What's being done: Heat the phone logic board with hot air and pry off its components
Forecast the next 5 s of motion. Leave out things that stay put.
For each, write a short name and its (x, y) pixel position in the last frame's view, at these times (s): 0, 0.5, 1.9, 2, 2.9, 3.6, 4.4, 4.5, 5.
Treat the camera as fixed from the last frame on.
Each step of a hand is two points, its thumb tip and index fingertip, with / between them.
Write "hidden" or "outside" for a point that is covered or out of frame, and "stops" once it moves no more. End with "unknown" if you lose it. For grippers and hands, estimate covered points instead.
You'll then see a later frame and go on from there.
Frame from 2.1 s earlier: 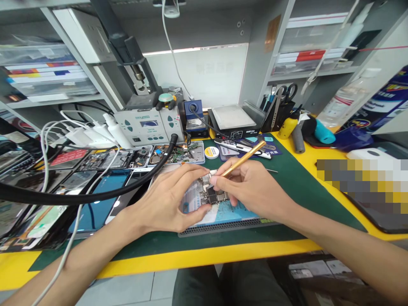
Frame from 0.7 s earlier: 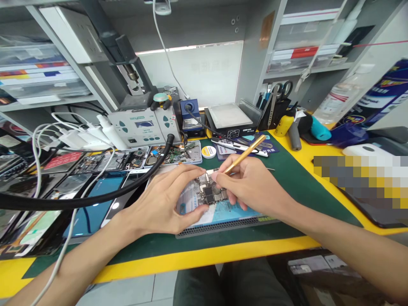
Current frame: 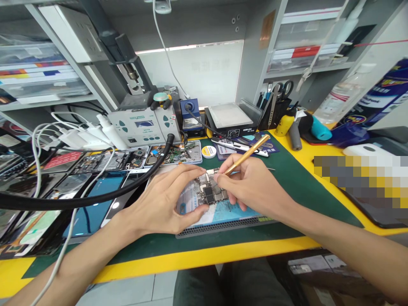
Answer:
gold-handled precision knife: (244, 157) (245, 157) (247, 165) (247, 165) (248, 167) (247, 165) (247, 166) (245, 167) (252, 162)

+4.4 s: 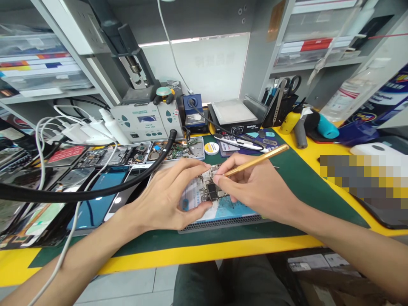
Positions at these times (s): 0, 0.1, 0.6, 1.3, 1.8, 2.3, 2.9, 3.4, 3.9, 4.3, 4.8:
gold-handled precision knife: (252, 162) (251, 163) (258, 158) (249, 159) (246, 162) (244, 163) (243, 162) (248, 161) (249, 166) (250, 164) (256, 162)
right hand: (216, 178)/(220, 180) (215, 178)/(220, 180) (220, 178)/(225, 177) (223, 183)/(225, 182) (217, 183)/(221, 184) (215, 185)/(220, 186) (213, 179)/(219, 183) (215, 179)/(219, 178) (219, 184)/(217, 183) (220, 183)/(219, 182) (223, 183)/(224, 182)

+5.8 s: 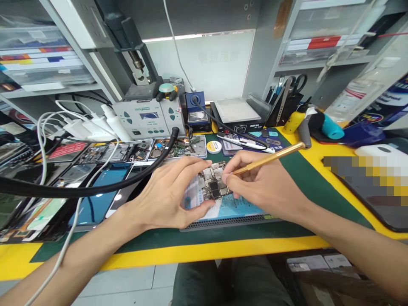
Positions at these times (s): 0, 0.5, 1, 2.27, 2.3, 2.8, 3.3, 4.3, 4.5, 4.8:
gold-handled precision knife: (262, 162) (258, 164) (258, 162) (254, 158) (254, 158) (254, 160) (256, 160) (251, 159) stops
black smartphone with working screen: hidden hidden outside outside outside (4, 199) outside outside outside outside
left hand: (209, 203)/(210, 165) (212, 207)/(209, 164) (214, 208)/(210, 169) outside outside (12, 191)/outside unknown
right hand: (225, 180)/(228, 180) (223, 180)/(228, 184) (226, 177)/(232, 183) (223, 174)/(227, 190) (222, 174)/(227, 190) (221, 180)/(226, 192) (227, 185)/(229, 189) (226, 181)/(227, 187) stops

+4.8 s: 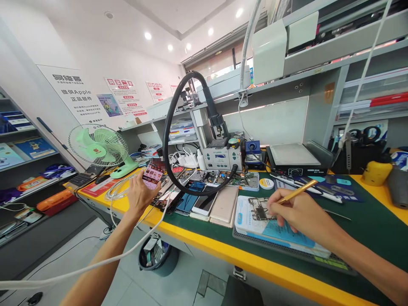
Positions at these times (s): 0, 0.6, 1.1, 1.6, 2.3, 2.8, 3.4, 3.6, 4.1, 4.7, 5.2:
black smartphone with working screen: (153, 174) (146, 181) (150, 176) (155, 175) (156, 179) (156, 184) (157, 190) stops
left hand: (159, 182)/(143, 171) (146, 169)/(149, 173) (146, 182)/(153, 173) (156, 189)/(158, 176) (155, 183)/(158, 180) unknown
right hand: (270, 206)/(271, 211) (270, 206)/(272, 212) (269, 207)/(271, 211) (269, 208)/(270, 213) (268, 208)/(271, 213) (269, 208)/(270, 212) (267, 205)/(271, 210) (267, 203)/(271, 211) (265, 202)/(272, 212) stops

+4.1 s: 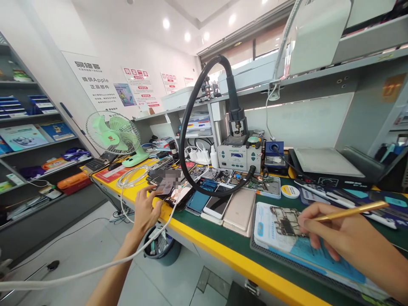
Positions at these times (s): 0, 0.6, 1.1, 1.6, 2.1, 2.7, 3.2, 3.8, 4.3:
gold-handled precision knife: (343, 213) (344, 212) (342, 212) (343, 213) (344, 212) (338, 205) stops
left hand: (159, 199)/(162, 193) (159, 199)/(162, 190) (163, 198)/(167, 190) (160, 196)/(163, 188) (155, 190)/(157, 187) (161, 178)/(160, 174) stops
right hand: (296, 216)/(301, 228) (298, 217)/(302, 229) (296, 215)/(301, 230) (295, 215)/(301, 231) (297, 215)/(302, 229) (295, 213)/(301, 226) (294, 207)/(299, 221) (295, 206)/(299, 221) (294, 210)/(300, 222)

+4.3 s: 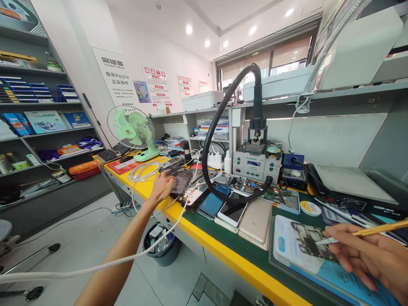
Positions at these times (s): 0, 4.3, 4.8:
gold-handled precision knife: (372, 230) (359, 229) (365, 229)
right hand: (322, 229)/(325, 243) (326, 235)/(325, 240) (332, 235)/(332, 240)

